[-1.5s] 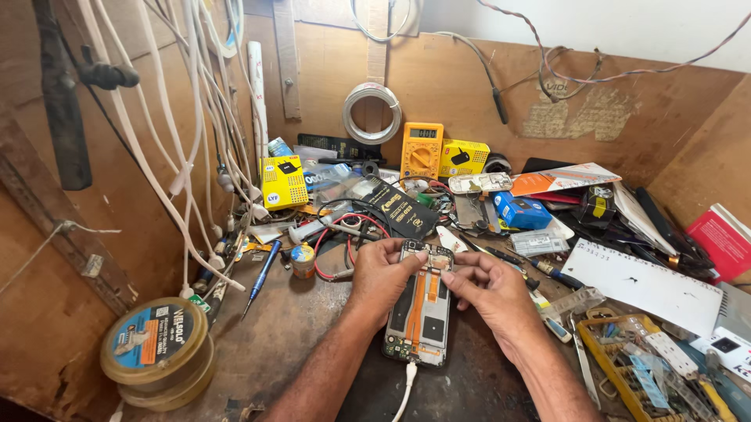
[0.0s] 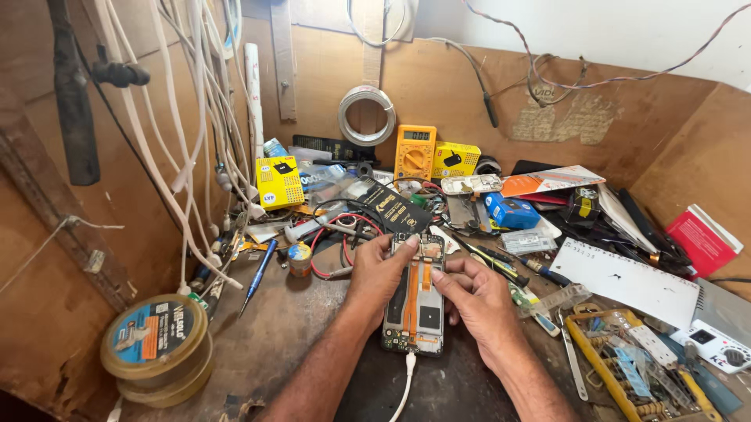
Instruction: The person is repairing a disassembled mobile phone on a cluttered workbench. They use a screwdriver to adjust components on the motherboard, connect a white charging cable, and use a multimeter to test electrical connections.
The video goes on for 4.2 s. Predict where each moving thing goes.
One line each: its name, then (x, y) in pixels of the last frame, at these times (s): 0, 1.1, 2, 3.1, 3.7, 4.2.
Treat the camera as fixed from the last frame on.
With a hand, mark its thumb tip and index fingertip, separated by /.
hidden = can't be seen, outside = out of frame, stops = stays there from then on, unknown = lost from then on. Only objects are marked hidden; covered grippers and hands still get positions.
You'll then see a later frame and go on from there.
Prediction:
left hand: (416, 240)/(420, 242) (422, 241)/(425, 242) (423, 238)/(425, 242) (420, 254)/(425, 248) stops
right hand: (437, 275)/(434, 275) (436, 277)/(437, 279) (436, 278)/(436, 277) (437, 272)/(436, 243) (434, 277)/(425, 249) (427, 274)/(427, 247)

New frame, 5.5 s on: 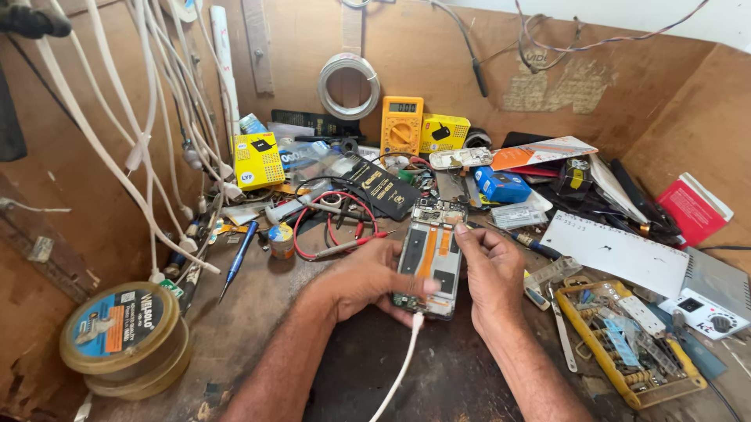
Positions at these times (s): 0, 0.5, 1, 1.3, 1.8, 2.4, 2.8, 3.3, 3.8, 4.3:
disassembled smartphone: (431, 258) (396, 212) (385, 207) (391, 197) (384, 182) (441, 222) (405, 256) (412, 281) (424, 287) (417, 293)
white charging cable: (402, 369) (402, 369) (417, 351) (411, 346) (405, 333) (388, 381) stops
left hand: (429, 289)/(434, 269) (409, 253)/(408, 235) (400, 246)/(395, 234) (408, 234)/(404, 222) (390, 210)/(390, 195) (426, 230)/(424, 240) (390, 210)/(399, 210) (410, 232)/(411, 232) (424, 234)/(433, 233) (426, 236)/(438, 235)
right hand: (461, 228)/(456, 239) (449, 240)/(435, 272) (410, 279)/(417, 302) (416, 270)/(419, 287) (395, 243)/(398, 241) (463, 224)/(452, 227) (435, 249)/(422, 255) (466, 266)/(480, 266) (466, 237)/(459, 245) (460, 239)/(455, 244)

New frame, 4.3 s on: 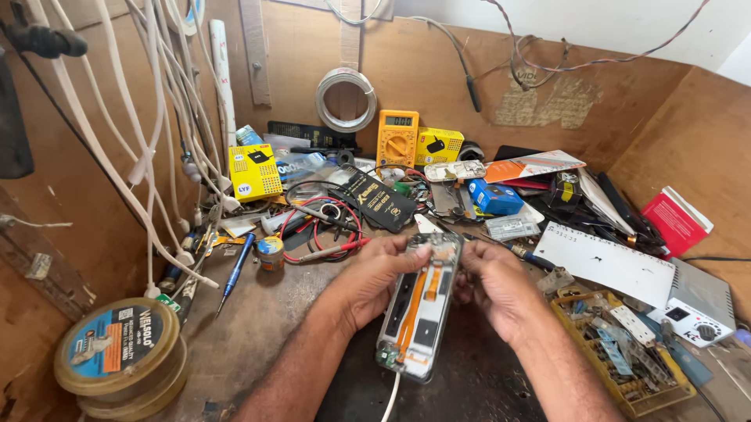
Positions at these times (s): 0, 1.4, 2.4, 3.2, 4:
disassembled smartphone: (419, 305) (416, 329) (414, 332) stops
left hand: (429, 249)/(440, 247) (449, 294)/(446, 273) (440, 294)/(434, 265) (428, 296)/(440, 269) (427, 294)/(437, 265)
right hand: (460, 251)/(456, 256) (447, 266)/(446, 262) (439, 269)/(443, 285) stops

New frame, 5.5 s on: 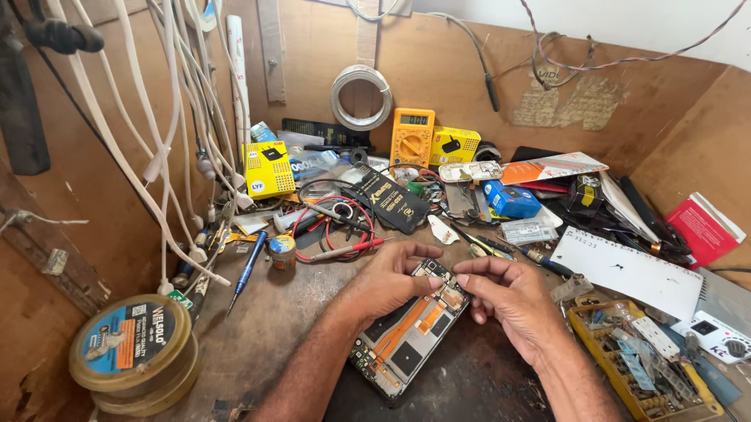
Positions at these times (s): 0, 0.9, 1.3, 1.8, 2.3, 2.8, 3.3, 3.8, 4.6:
left hand: (438, 286)/(441, 255) (436, 286)/(440, 256) (437, 286)/(437, 257) (436, 286)/(438, 257) (435, 282)/(432, 253) (435, 286)/(433, 254) (435, 281)/(431, 251) (435, 279)/(431, 249) (427, 266)/(426, 247)
right hand: (463, 279)/(456, 271) (463, 283)/(454, 275) (464, 287)/(455, 277) (461, 289)/(454, 280) (463, 284)/(453, 278) (458, 279)/(454, 284) (456, 276)/(451, 281) (453, 273)/(453, 278) (447, 267)/(442, 256)

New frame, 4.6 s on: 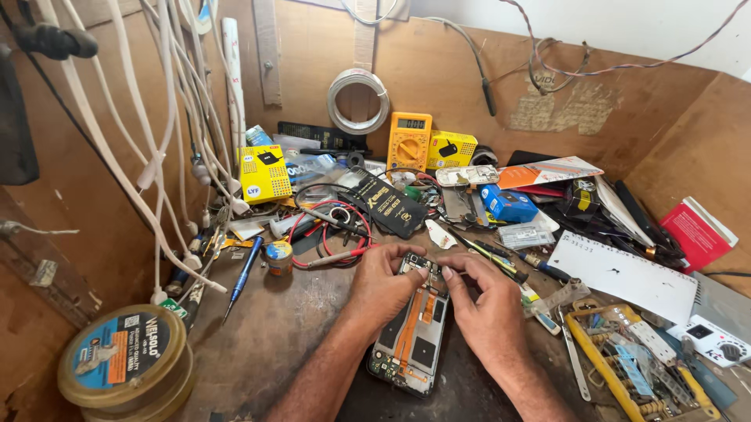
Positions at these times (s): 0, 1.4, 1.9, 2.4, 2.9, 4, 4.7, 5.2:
right hand: (447, 274)/(442, 263) (449, 274)/(442, 259) (444, 279)/(439, 265) (454, 289)/(435, 267) (459, 289)/(434, 266) (441, 297)/(427, 255) (446, 286)/(444, 249) (474, 268)/(467, 244)

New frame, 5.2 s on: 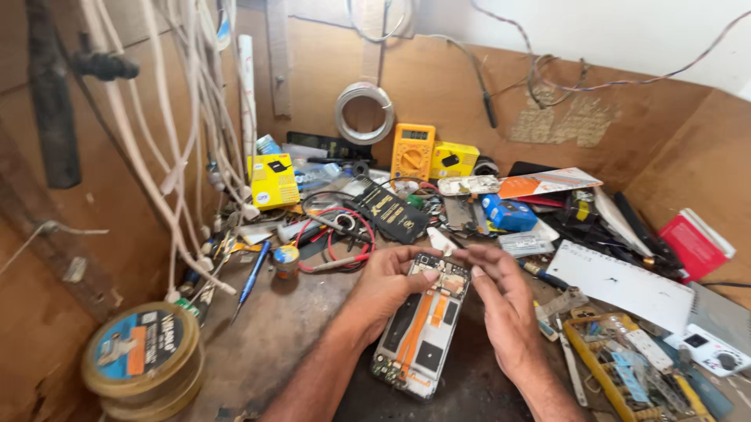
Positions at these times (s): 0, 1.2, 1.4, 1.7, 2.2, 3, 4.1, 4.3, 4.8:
disassembled smartphone: (421, 324) (421, 345) (424, 345) (423, 344) (414, 328) (417, 337) (410, 314) (408, 311) (422, 309)
thin metal tweezers: hidden hidden hidden hidden hidden (471, 281) (489, 275) (484, 278) (477, 324)
left hand: (434, 274)/(439, 256) (454, 305)/(455, 274) (457, 310)/(452, 273) (455, 308)/(449, 269) (437, 281)/(440, 255) (448, 304)/(450, 291) (429, 269)/(429, 260) (426, 265)/(427, 258) (443, 266)/(448, 254)
right hand: (476, 271)/(469, 249) (477, 272)/(466, 278) (469, 271)/(450, 278) (456, 280)/(448, 280) (481, 281)/(466, 282) (486, 254)/(478, 273) (500, 295)/(504, 315) (522, 279)/(520, 309) (493, 295)/(491, 301)

